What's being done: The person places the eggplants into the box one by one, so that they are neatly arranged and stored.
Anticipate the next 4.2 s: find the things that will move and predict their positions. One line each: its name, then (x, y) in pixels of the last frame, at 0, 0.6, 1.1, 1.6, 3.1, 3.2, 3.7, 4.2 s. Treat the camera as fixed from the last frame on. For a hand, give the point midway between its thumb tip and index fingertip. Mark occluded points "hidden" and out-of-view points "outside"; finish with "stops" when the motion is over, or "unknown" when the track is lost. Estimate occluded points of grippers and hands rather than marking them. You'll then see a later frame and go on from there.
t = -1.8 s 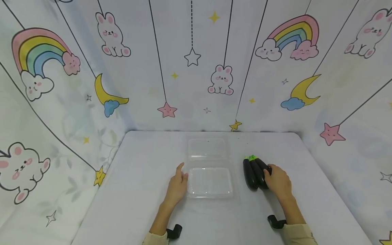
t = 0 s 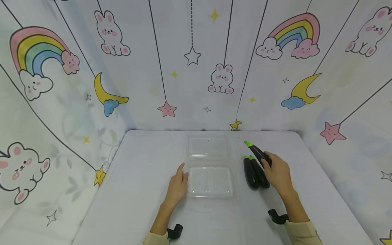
dark purple eggplant with green stem: (260, 154) (252, 155) (245, 155) (240, 157) (215, 161) (213, 161) (210, 165) (209, 167)
right hand: (266, 156) (258, 156) (251, 157) (245, 158) (221, 162) (219, 162) (215, 166) (214, 168)

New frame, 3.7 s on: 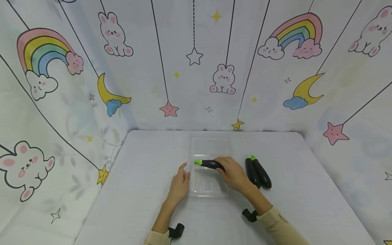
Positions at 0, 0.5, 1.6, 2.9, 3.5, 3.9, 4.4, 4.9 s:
right hand: (217, 165) (216, 168) (216, 170) (224, 166) (235, 163) (243, 163) (251, 164) (261, 166)

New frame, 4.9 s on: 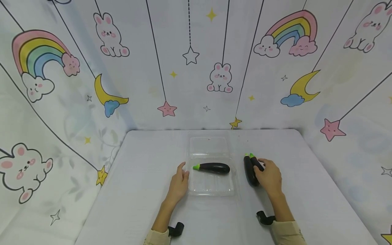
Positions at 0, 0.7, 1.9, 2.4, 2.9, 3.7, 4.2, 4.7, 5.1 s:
dark purple eggplant with green stem: (258, 166) (259, 167) (259, 163) (258, 162) (257, 161) (251, 158) (247, 158) (242, 158) (238, 158)
right hand: (259, 163) (261, 167) (264, 164) (263, 164) (262, 162) (257, 159) (253, 159) (249, 159) (244, 159)

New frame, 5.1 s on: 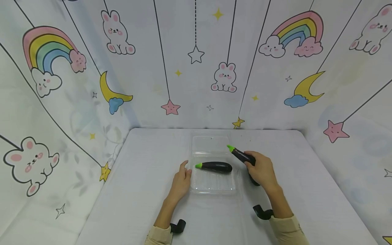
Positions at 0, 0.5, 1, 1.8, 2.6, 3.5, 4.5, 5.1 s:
dark purple eggplant with green stem: (243, 157) (236, 157) (227, 158) (219, 163) (214, 170) (215, 172) (216, 172) (219, 173)
right hand: (247, 158) (241, 158) (231, 160) (223, 164) (219, 172) (217, 174) (220, 171) (235, 163)

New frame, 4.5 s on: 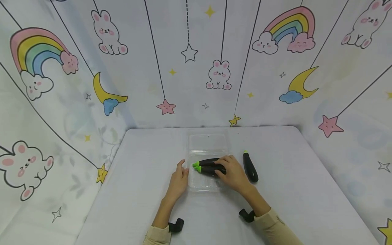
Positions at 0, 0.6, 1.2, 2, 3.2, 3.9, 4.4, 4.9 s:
dark purple eggplant with green stem: (250, 167) (250, 167) (250, 167) (248, 167) (249, 158) (248, 154) (245, 152) (239, 154)
right hand: (216, 169) (231, 160) (248, 161) (250, 165) (253, 160) (252, 157) (251, 157) (244, 158)

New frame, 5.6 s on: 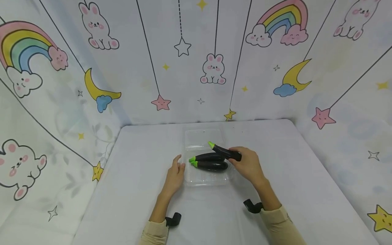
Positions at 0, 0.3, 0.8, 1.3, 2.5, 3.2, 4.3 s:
dark purple eggplant with green stem: (225, 152) (221, 155) (213, 160) (209, 166) (209, 174) (213, 174) (213, 174)
left hand: (183, 160) (183, 159) (183, 159) (183, 159) (183, 159) (180, 154) (184, 144)
right hand: (231, 155) (227, 158) (220, 163) (216, 169) (216, 175) (228, 147) (228, 144)

